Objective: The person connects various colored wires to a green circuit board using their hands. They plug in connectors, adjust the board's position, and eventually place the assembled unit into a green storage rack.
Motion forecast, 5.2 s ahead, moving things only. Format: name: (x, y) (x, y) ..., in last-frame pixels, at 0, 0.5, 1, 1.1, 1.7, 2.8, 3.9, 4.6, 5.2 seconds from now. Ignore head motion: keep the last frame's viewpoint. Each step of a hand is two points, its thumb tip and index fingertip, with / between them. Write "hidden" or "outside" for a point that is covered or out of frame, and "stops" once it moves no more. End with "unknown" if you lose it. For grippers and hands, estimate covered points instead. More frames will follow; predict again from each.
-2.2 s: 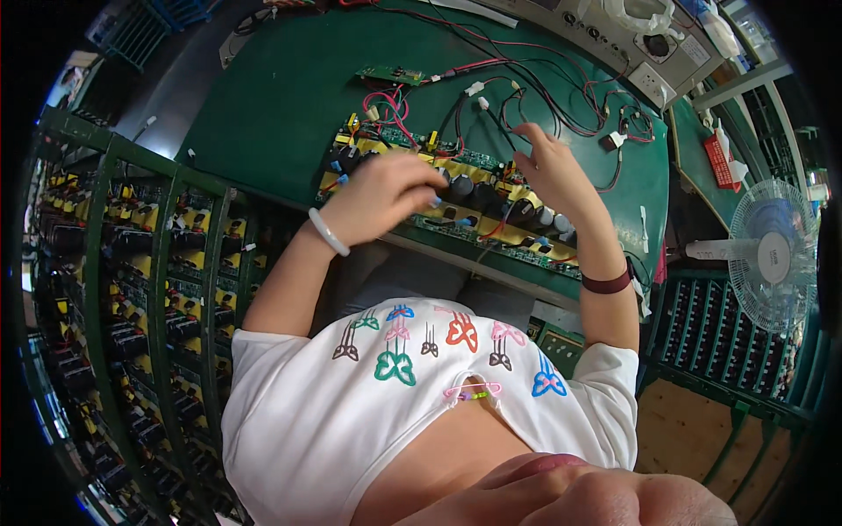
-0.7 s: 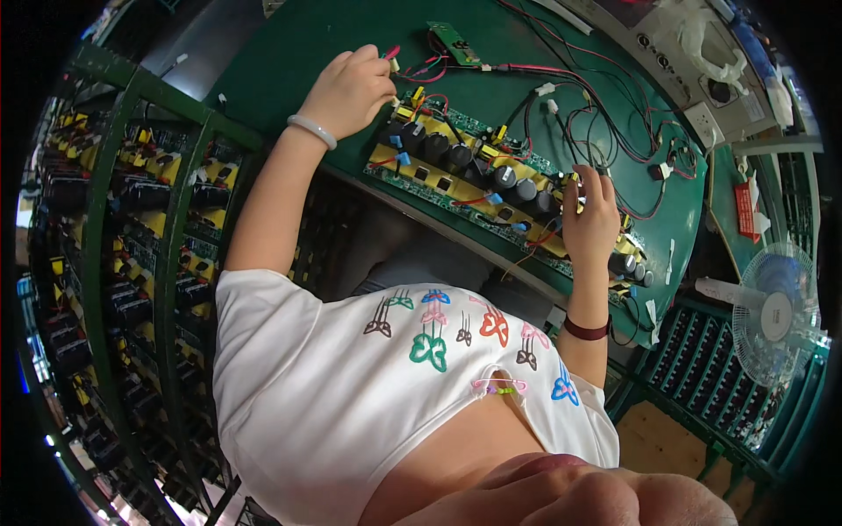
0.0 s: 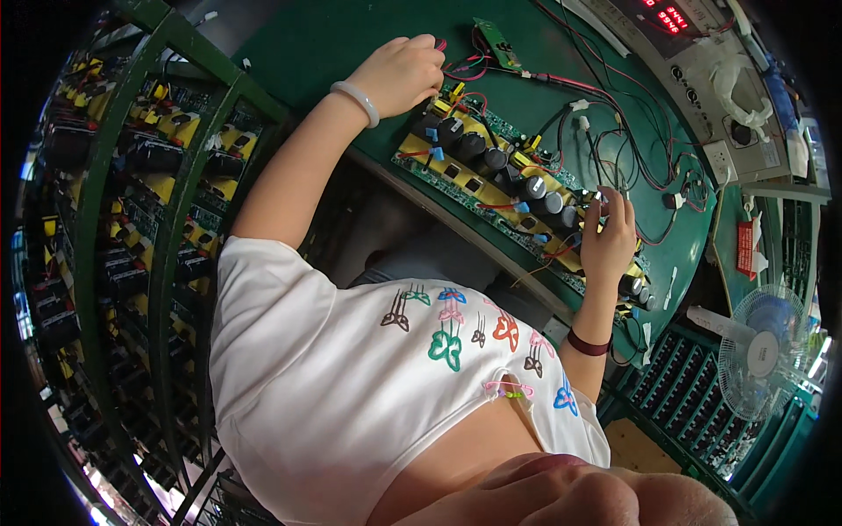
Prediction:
black test probe with yellow wire: hidden hidden (602, 147) (598, 128) (580, 119) (656, 131) (617, 125) (611, 120) (609, 121)
red and black test lead with white connector: hidden hidden hidden hidden (613, 110) (634, 112) (582, 118) (576, 113) (576, 113)
left hand: (431, 91)/(427, 87) (434, 89)/(431, 84) (504, 171)/(507, 160) (505, 166)/(508, 157) (561, 98)/(536, 86) (562, 126)/(557, 132) (548, 115)/(547, 100) stops
right hand: (598, 202)/(603, 188) (596, 201)/(602, 188) (587, 142)/(583, 140) (573, 137)/(576, 143) (541, 155)/(549, 143) (647, 114)/(632, 107) (600, 122)/(594, 116) (598, 118)/(593, 123) (592, 121)/(588, 116)

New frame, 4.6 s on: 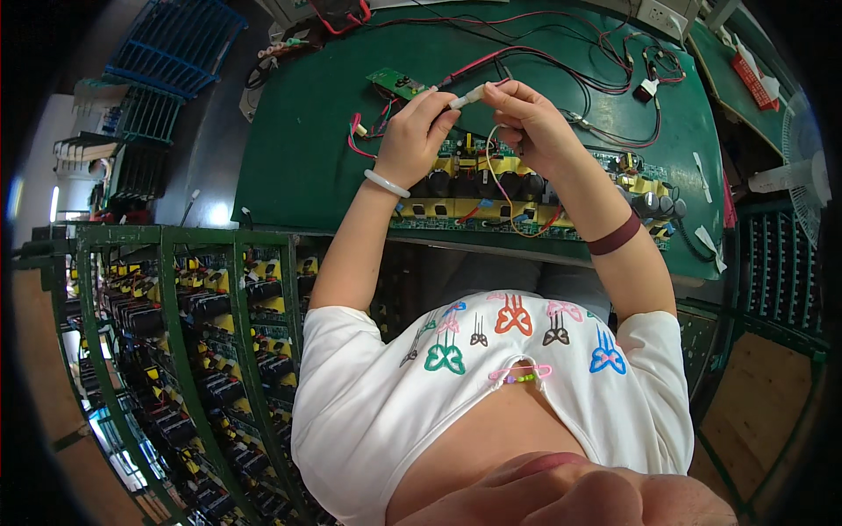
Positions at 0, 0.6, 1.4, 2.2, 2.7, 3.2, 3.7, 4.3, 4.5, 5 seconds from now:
black test probe with yellow wire: (504, 76) (505, 77) hidden (751, 187) (706, 218) (699, 147) (652, 113) (670, 136) (663, 187) (523, 217)
red and black test lead with white connector: (475, 95) (478, 93) (475, 89) (505, 93) (505, 93) (505, 93) hidden hidden hidden hidden
left hand: (457, 113)/(453, 98) (458, 114)/(453, 102) (457, 104)/(455, 93) (466, 131)/(466, 129) (525, 163)/(543, 135) (576, 261)/(588, 261) (639, 220)/(649, 216) (605, 263)/(615, 264) (528, 262)/(541, 259) (380, 238)/(379, 232)
right hand: (490, 85)/(493, 92) (491, 91)/(487, 88) (506, 89)/(496, 86) (764, 160)/(734, 111) (716, 211)/(701, 158) (676, 120)/(669, 98) (641, 86)/(640, 80) (645, 94)/(639, 108) (653, 116)/(627, 147) (489, 230)/(489, 220)

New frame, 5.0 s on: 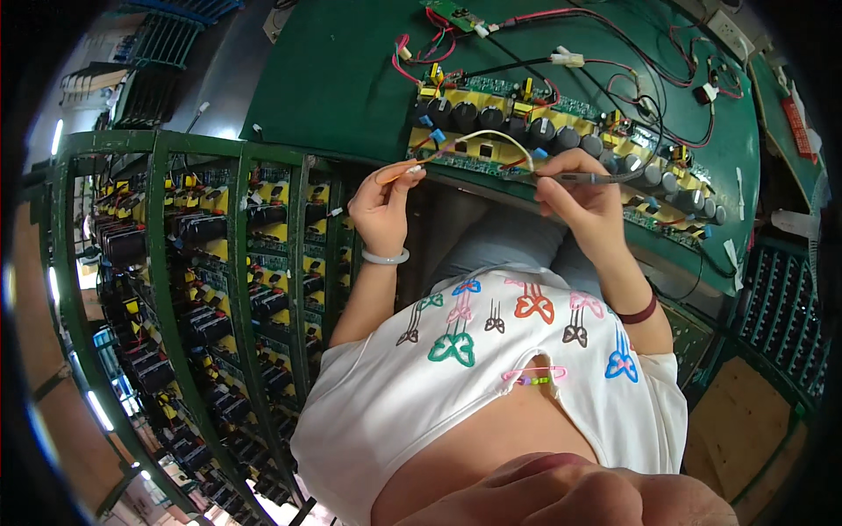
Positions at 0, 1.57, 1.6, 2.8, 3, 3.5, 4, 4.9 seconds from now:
black test probe with yellow wire: (579, 178) (497, 207) (496, 207) (493, 209) (503, 216) (523, 211) (520, 211) (576, 111)
left hand: (410, 170)/(409, 164) (428, 169)/(427, 159) (428, 169)/(428, 159) (428, 164)/(428, 160) stops
right hand: (541, 183)/(540, 172) (473, 190)/(473, 174) (473, 190)/(473, 173) (473, 192)/(473, 180) (480, 199)/(481, 188) (503, 192)/(503, 182) (503, 191)/(502, 182) (551, 106)/(552, 109)

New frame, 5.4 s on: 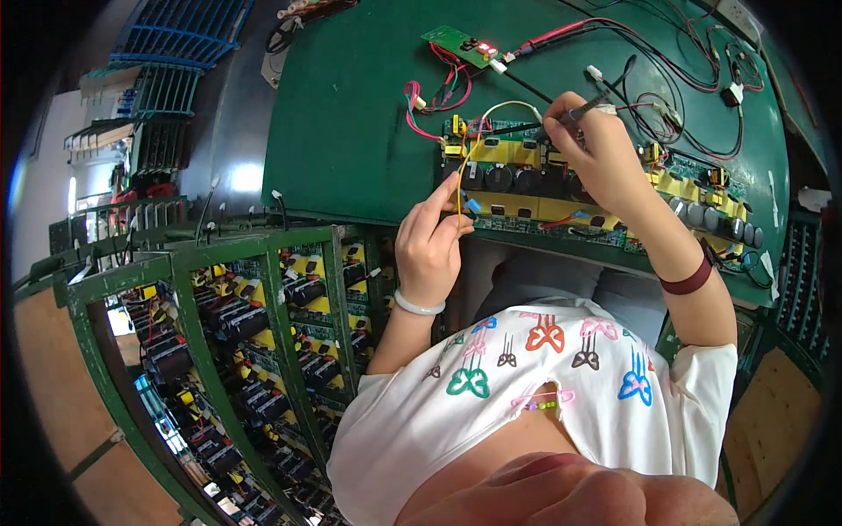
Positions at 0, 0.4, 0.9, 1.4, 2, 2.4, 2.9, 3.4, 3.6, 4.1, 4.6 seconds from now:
black test probe with yellow wire: (579, 112) (574, 101) (567, 100) (546, 102) (537, 106) (537, 109) (535, 109) (732, 90) (726, 90) (724, 107) (757, 124)
left hand: (460, 226)/(459, 224) (463, 228)/(461, 227) (468, 228)/(464, 226) (467, 227)/(463, 224) (464, 226)/(461, 225) (469, 225)/(465, 224) (461, 215)/(459, 213) (612, 153)/(614, 145) (661, 103)/(658, 99) (639, 59)/(657, 48) (606, 200)/(593, 161)
right hand: (548, 122)/(555, 121) (549, 118)/(557, 118) (546, 118)/(558, 119) (525, 115)/(537, 116) (513, 121)/(521, 118) (514, 124)/(520, 120) (514, 114)/(523, 113) (721, 85)/(718, 80) (712, 78)/(722, 72) (722, 84)/(734, 65) (730, 238)/(738, 214)

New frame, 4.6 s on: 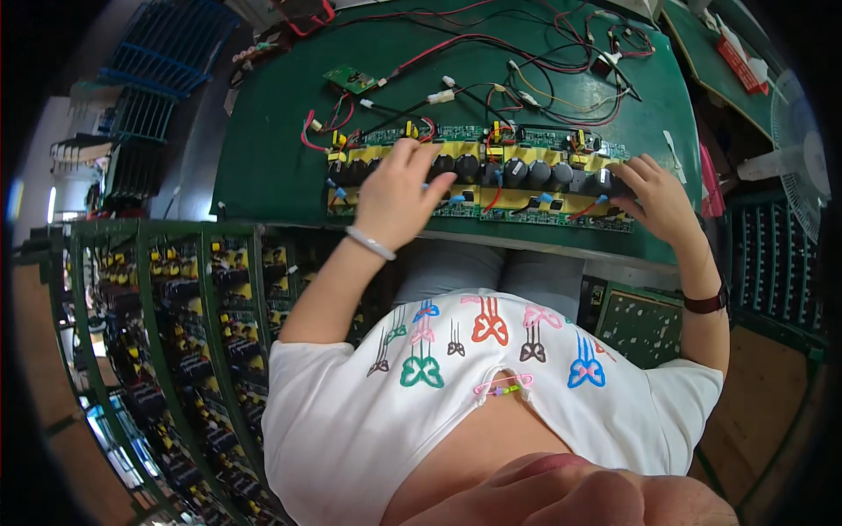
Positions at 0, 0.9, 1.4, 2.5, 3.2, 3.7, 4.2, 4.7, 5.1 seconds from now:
large green circuit board with capacitors: (404, 174) (327, 164) (333, 212) (370, 188) (471, 290) (472, 298) (353, 239) (296, 153) (280, 200)
large green circuit board with capacitors: (555, 179) (611, 201) (652, 106) (638, 160) hidden hidden (626, 188) (609, 189) (582, 223)
left hand: (450, 175)/(436, 146) (249, 161)/(300, 147) (207, 262)/(272, 224) (245, 204)/(324, 169) (456, 394)/(466, 334) (462, 393)/(461, 354) (205, 280)/(239, 279) (201, 231)/(222, 229) (210, 235)/(232, 234)
right hand: (616, 199)/(620, 173) (674, 236)/(663, 208) (679, 179)/(664, 152) (674, 247)/(659, 216) unknown

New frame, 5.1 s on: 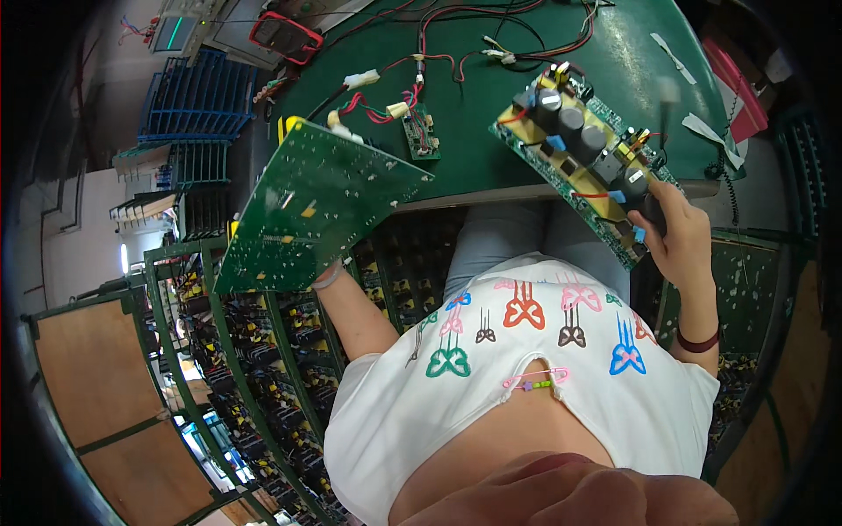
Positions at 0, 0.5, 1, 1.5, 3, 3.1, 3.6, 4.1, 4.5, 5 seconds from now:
large green circuit board with capacitors: (313, 204) (370, 240) (389, 265) (395, 258) (385, 299) (383, 311) (352, 226) (240, 228) (301, 235) (403, 298)
large green circuit board with capacitors: (585, 155) (556, 120) (553, 117) (553, 117) (553, 117) (553, 117) (539, 118) (544, 117) (499, 126) (499, 126)
small green test board with red wires: (421, 134) (421, 134) (421, 134) (425, 131) (386, 90) (341, 86) (331, 93) stops
left hand: (250, 240)/(264, 234) (268, 260)/(283, 255) (284, 286)/(301, 282) (295, 294)/(306, 281) (271, 332)/(296, 326) (270, 348)/(295, 342) (257, 271)/(270, 261) (214, 297)/(217, 282) (239, 294)/(244, 278) (286, 327)/(314, 323)
right hand: (636, 213)/(651, 188) (597, 158)/(607, 133) (489, 197)/(492, 205) (461, 183)/(481, 176) (403, 125)/(403, 116) (370, 130)/(371, 117) (598, 149)/(603, 127) (637, 177)/(603, 116) (595, 136)/(564, 103) (482, 188)/(469, 176)

